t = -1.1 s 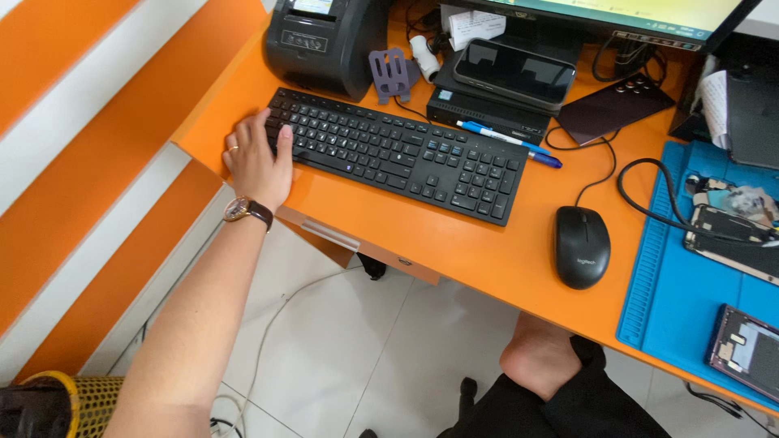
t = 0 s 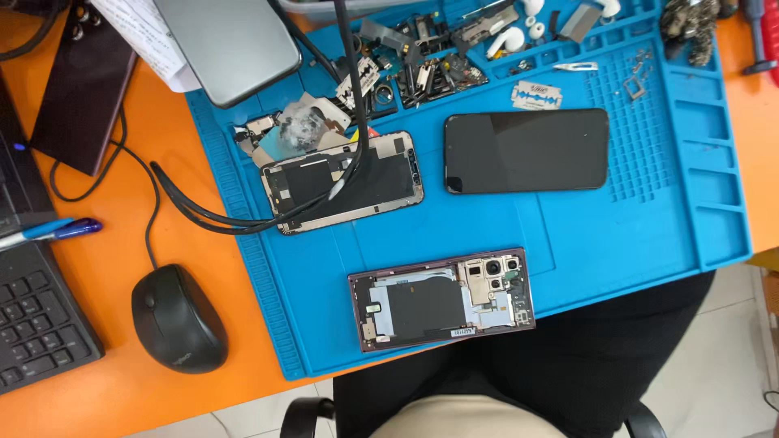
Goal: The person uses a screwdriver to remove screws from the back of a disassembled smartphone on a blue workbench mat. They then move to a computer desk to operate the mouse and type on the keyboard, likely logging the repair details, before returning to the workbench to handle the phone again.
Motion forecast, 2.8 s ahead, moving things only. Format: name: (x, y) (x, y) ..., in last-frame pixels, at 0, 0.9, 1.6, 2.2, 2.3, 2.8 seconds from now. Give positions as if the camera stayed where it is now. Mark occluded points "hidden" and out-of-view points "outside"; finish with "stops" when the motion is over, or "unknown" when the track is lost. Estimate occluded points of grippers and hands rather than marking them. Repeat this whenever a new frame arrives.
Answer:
disassembled purple smartphone with exposed back: (441, 299) (441, 299) (452, 276) (460, 273) (464, 276) (443, 266)

